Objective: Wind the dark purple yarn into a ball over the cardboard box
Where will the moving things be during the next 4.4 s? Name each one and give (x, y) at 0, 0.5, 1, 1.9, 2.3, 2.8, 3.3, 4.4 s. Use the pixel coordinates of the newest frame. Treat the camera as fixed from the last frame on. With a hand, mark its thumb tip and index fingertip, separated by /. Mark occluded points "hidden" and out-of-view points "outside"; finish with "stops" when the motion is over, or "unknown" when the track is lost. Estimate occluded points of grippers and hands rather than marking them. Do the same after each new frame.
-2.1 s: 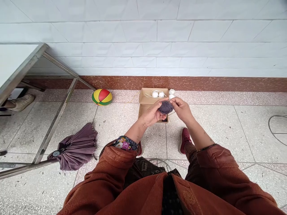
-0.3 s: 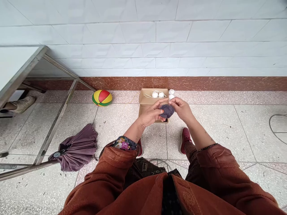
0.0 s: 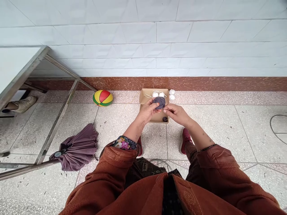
large dark purple yarn ball: (159, 103) (165, 108) (168, 114) (162, 103) (168, 116) (161, 109) (159, 104) (169, 114)
left hand: (160, 104)/(160, 100) (163, 111)/(167, 99) (167, 116)/(169, 101) (161, 106)/(162, 99) (167, 117)/(170, 103) (164, 113)/(164, 106) (160, 105)/(160, 101) (168, 114)/(170, 102)
right hand: (163, 111)/(165, 114) (167, 104)/(170, 108) (169, 102)/(170, 106) (164, 108)/(167, 112) (169, 102)/(170, 104) (167, 105)/(167, 108) (164, 110)/(164, 112) (169, 102)/(170, 105)

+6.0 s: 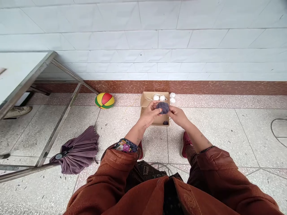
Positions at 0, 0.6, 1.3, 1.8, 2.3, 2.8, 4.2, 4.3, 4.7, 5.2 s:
large dark purple yarn ball: (163, 108) (165, 112) (161, 106) (174, 114) (159, 95) (161, 95) (171, 100) (168, 97) (173, 109) (167, 100)
left hand: (162, 110)/(161, 103) (164, 115)/(163, 104) (158, 108)/(161, 104) (173, 118)/(175, 107) (163, 98)/(160, 89) (159, 98)/(161, 92) (169, 105)/(173, 95) (168, 102)/(170, 93) (173, 113)/(178, 99) (169, 106)/(170, 96)

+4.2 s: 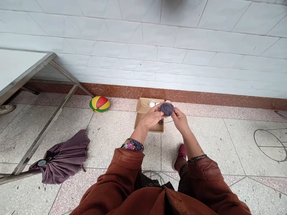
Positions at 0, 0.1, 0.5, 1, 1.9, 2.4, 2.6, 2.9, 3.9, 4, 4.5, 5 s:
large dark purple yarn ball: (167, 109) (164, 106) (169, 117) (163, 108) (164, 108) (171, 116) (171, 116) (171, 116) (161, 108) (164, 111) (166, 110) (172, 120)
left hand: (165, 114)/(169, 105) (165, 111)/(167, 103) (168, 122)/(173, 109) (165, 114)/(166, 105) (165, 115)/(166, 105) (171, 123)/(175, 107) (171, 122)/(178, 108) (172, 114)/(176, 107) (164, 111)/(163, 103) (166, 115)/(166, 106) (166, 113)/(167, 106) (170, 126)/(174, 108)
right hand: (170, 111)/(169, 114) (166, 114)/(166, 117) (173, 109)/(173, 112) (167, 117)/(166, 120) (169, 116)/(169, 119) (174, 109)/(174, 112) (174, 109)/(174, 112) (174, 109)/(174, 113) (168, 118)/(169, 121) (171, 114)/(171, 117) (168, 115)/(170, 119) (173, 110)/(173, 114)

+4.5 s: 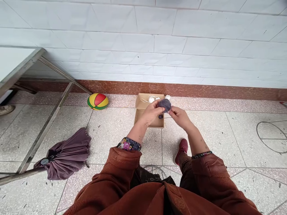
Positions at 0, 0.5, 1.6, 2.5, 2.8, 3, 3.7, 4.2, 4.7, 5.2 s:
large dark purple yarn ball: (165, 106) (172, 116) (164, 108) (171, 117) (164, 103) (163, 105) (163, 106) (167, 106) (171, 115) (166, 111)
left hand: (165, 110)/(166, 101) (169, 123)/(173, 103) (166, 116)/(165, 98) (169, 123)/(174, 105) (165, 110)/(163, 94) (165, 112)/(162, 96) (165, 113)/(161, 96) (168, 113)/(166, 95) (168, 123)/(174, 104) (166, 119)/(167, 100)
right hand: (167, 111)/(169, 115) (172, 106)/(173, 110) (167, 115)/(168, 117) (173, 107)/(173, 110) (169, 110)/(169, 113) (166, 115)/(166, 117) (166, 115)/(167, 117) (169, 112)/(170, 115) (174, 107)/(174, 110) (170, 112)/(170, 114)

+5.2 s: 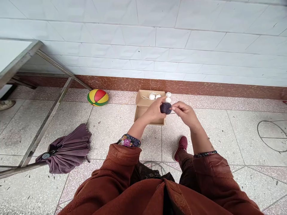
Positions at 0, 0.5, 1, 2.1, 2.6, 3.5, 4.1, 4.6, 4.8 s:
large dark purple yarn ball: (166, 108) (165, 104) (173, 108) (173, 107) (170, 105) (164, 102) (172, 112) (171, 111) (165, 101)
left hand: (166, 116)/(167, 97) (167, 111)/(167, 99) (171, 115)/(175, 100) (173, 110)/(176, 101) (171, 104)/(171, 101) (169, 105)/(164, 99) (175, 112)/(177, 108) (170, 110)/(174, 103) (165, 102)/(165, 98)
right hand: (171, 108)/(171, 111) (166, 114)/(169, 117) (177, 102)/(177, 106) (178, 101)/(178, 104) (177, 103)/(176, 106) (168, 112)/(167, 115) (173, 106)/(173, 109) (175, 103)/(175, 105) (171, 106)/(170, 108)

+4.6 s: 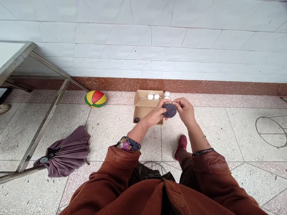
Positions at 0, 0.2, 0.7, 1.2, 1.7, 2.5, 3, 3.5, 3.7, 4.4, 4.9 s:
large dark purple yarn ball: (169, 110) (163, 101) (166, 110) (158, 100) (165, 105) (160, 101) (167, 106) (168, 112) (160, 102) (158, 103) (157, 102)
left hand: (168, 110)/(171, 103) (162, 102)/(162, 97) (166, 116)/(166, 106) (160, 104)/(157, 97) (164, 108)/(165, 100) (161, 105)/(161, 97) (165, 111)/(167, 97) (165, 114)/(169, 99) (161, 106)/(163, 96) (161, 108)/(162, 98) (160, 106)/(160, 95)
right hand: (173, 102)/(173, 105) (169, 106)/(168, 108) (170, 105)/(171, 108) (162, 113)/(162, 115) (169, 105)/(168, 109) (164, 111)/(164, 114) (168, 106)/(169, 109) (171, 104)/(171, 107) (164, 111)/(165, 114) stops

